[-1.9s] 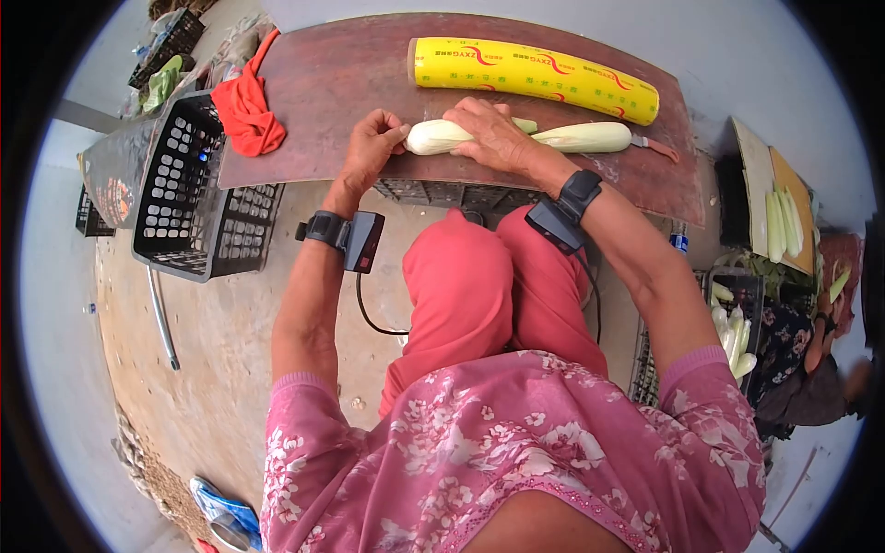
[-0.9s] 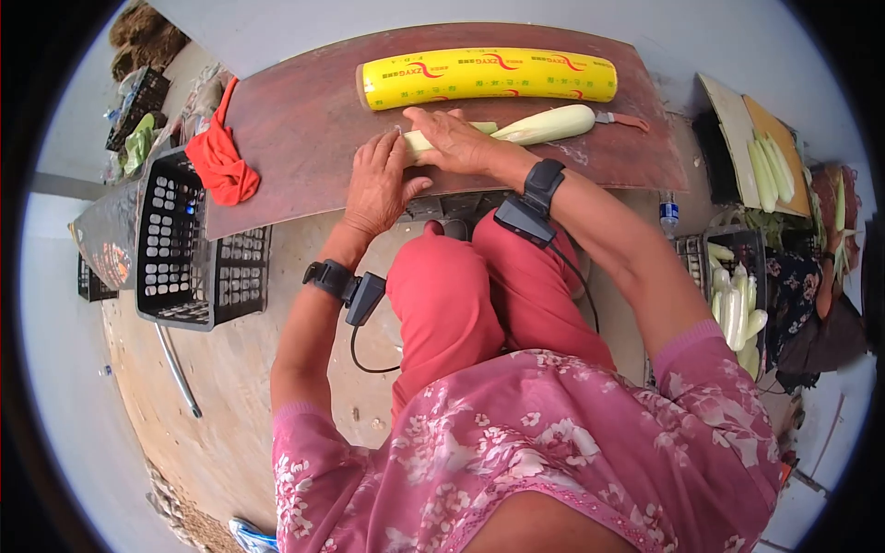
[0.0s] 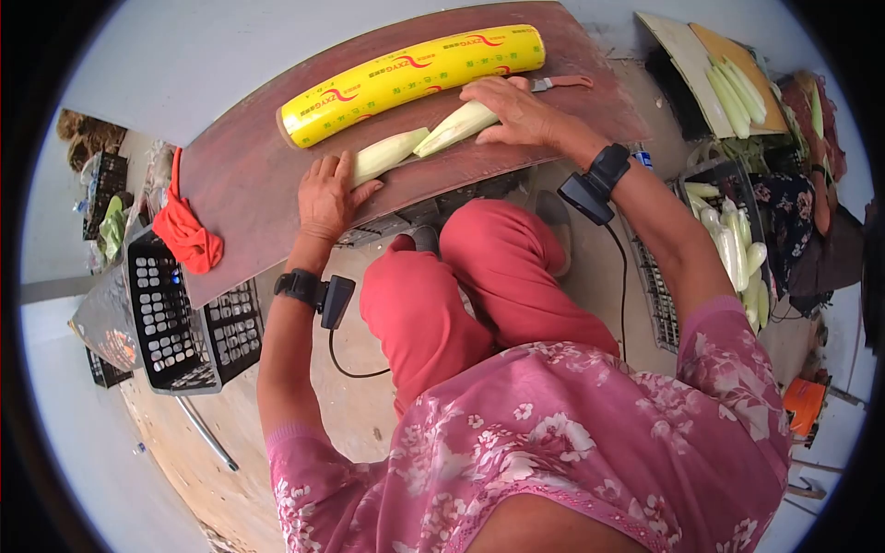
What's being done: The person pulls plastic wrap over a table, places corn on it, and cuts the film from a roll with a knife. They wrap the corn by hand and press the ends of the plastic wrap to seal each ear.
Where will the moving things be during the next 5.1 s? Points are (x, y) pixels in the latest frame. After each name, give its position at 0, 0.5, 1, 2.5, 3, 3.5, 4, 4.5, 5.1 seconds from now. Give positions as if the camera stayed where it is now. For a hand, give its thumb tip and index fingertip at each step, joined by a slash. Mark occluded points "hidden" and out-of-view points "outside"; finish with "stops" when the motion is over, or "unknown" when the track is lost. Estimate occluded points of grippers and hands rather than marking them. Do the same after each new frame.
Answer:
left hand: (378, 184)/(351, 153) (376, 185)/(351, 151) (373, 185)/(350, 151) (371, 187)/(347, 153) (359, 192)/(336, 157) (354, 195)/(337, 156) (348, 192)/(339, 152) (333, 177)/(337, 150) (364, 155)/(340, 153)
right hand: (480, 126)/(467, 94) (526, 66)/(526, 67) (522, 112)/(529, 114) (479, 135)/(467, 95) (483, 124)/(470, 99) (479, 118)/(469, 98) (483, 114)/(469, 103) (485, 105)/(471, 100) (485, 105)/(471, 98)

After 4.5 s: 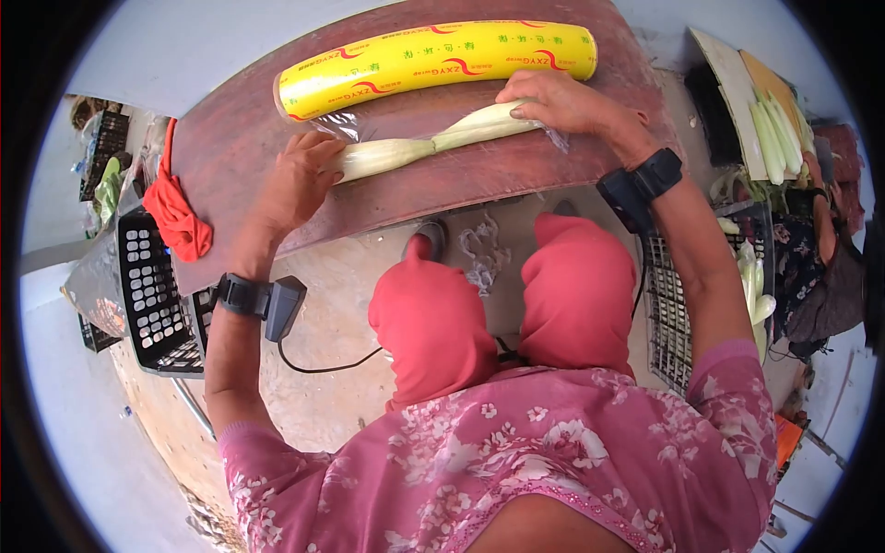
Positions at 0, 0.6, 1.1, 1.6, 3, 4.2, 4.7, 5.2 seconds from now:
pale green ear of corn: (373, 158) (373, 155) (373, 159) (372, 150) (358, 166) (373, 161) (373, 153) (373, 153)
pale green ear of corn: (495, 122) (494, 122) (493, 123) (493, 122) (490, 121) (489, 120) (501, 116) (522, 113)
left hand: (333, 175)/(340, 144) (371, 154)/(343, 147) (360, 135)/(342, 146) (329, 123)/(330, 113) (393, 185)/(359, 153) (381, 185)/(358, 132) (519, 140)/(507, 85) (521, 135)/(514, 100)
right hand: (520, 111)/(503, 101) (519, 110)/(503, 99) (517, 112)/(501, 103) (516, 110)/(503, 101) (517, 111)/(505, 101) (513, 110)/(503, 108) (514, 114)/(506, 109) (566, 172)/(587, 135)

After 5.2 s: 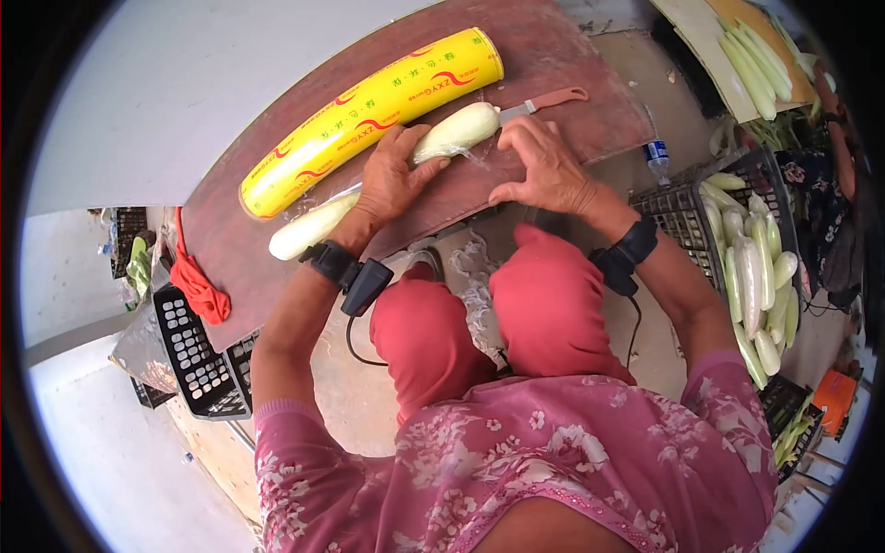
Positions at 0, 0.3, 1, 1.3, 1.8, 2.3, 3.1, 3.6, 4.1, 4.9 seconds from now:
pale green ear of corn: (447, 138) (442, 139) (446, 138) (444, 139) (448, 143) (449, 144) (441, 153) (433, 152) (427, 154) (435, 151)
left hand: (445, 163)/(430, 131) (445, 164)/(430, 132) (444, 166)/(429, 136) (443, 166)/(429, 137) (442, 173)/(430, 138) (430, 153)/(428, 141) (423, 144)/(426, 142) (403, 141)/(409, 131) (347, 230)/(328, 195) (336, 232)/(324, 200)
right hand: (497, 186)/(504, 142) (486, 152)/(492, 143) (490, 93)/(502, 94) (504, 102)/(507, 107) (496, 81)/(502, 79) (488, 92)/(496, 92) (465, 167)/(448, 133) (460, 166)/(437, 125) (455, 161)/(437, 125) (467, 159)/(445, 120)

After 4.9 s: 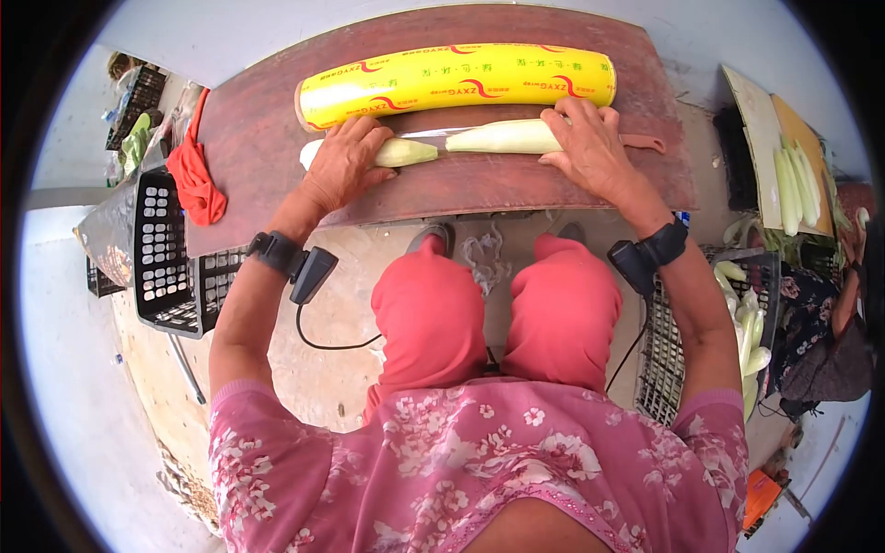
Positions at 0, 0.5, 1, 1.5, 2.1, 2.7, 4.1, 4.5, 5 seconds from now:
knife with reddish handle: (618, 140) (618, 140) (620, 140) (628, 161) (631, 161) (473, 128) (481, 119) (478, 106) (467, 103)
right hand: (546, 157)/(545, 114) (545, 159)/(542, 111) (631, 138)/(625, 118) (647, 179)/(649, 169) (651, 214)/(641, 178) (470, 145)/(463, 127) (476, 136)/(472, 115) (469, 115)/(473, 110) (459, 122)/(461, 111)

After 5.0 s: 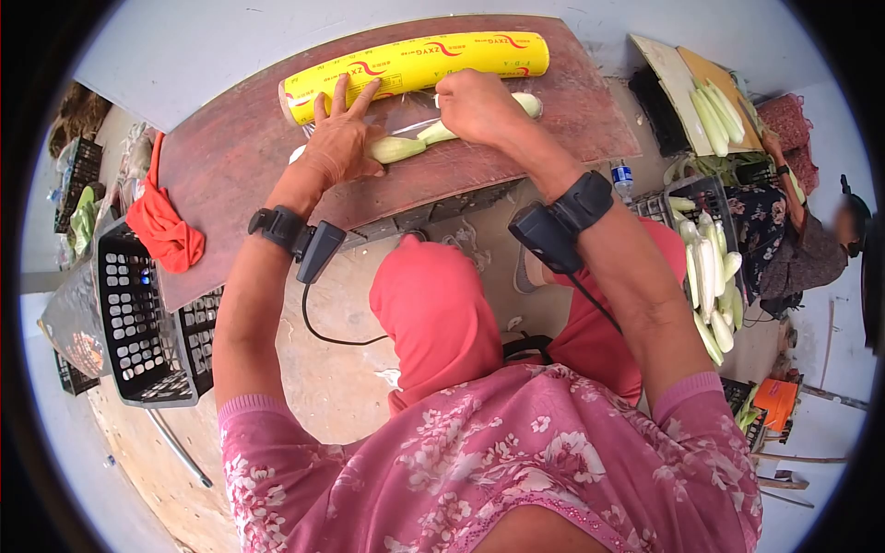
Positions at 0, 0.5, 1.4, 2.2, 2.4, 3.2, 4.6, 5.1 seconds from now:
knife with reddish handle: (438, 101) (427, 107) (419, 138) (444, 193) (451, 200) (504, 218) (492, 209) (633, 126)
right hand: (448, 109)/(443, 102) (434, 112)/(442, 105) (428, 140)/(432, 135) (451, 215)/(454, 183) (461, 226)/(461, 189) (518, 225)/(502, 193) (493, 226)/(480, 197) (635, 142)/(632, 137)

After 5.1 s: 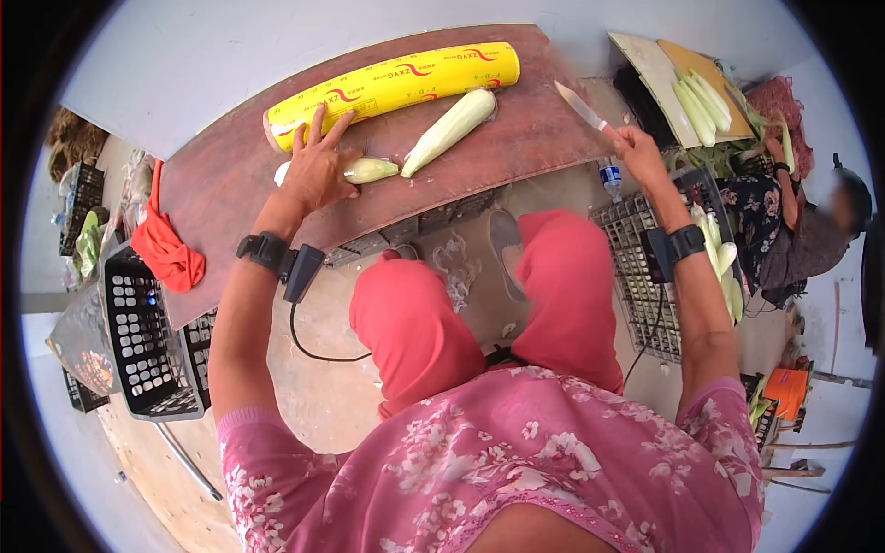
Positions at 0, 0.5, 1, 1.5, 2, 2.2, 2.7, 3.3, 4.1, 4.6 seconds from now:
pale green ear of corn: (449, 130) (449, 130) (444, 137) (455, 152) (455, 142) (452, 136) (451, 128) (451, 123) stops
knife with reddish handle: (600, 124) (574, 109) stops
right hand: (611, 140)/(608, 136) (541, 130)/(539, 106) (469, 140)/(453, 117) (485, 161)/(469, 133) (480, 151)/(467, 126) (476, 141)/(465, 123) (474, 143)/(464, 112) (478, 131)/(468, 106) (482, 126)/(469, 107) (485, 114)/(471, 106)

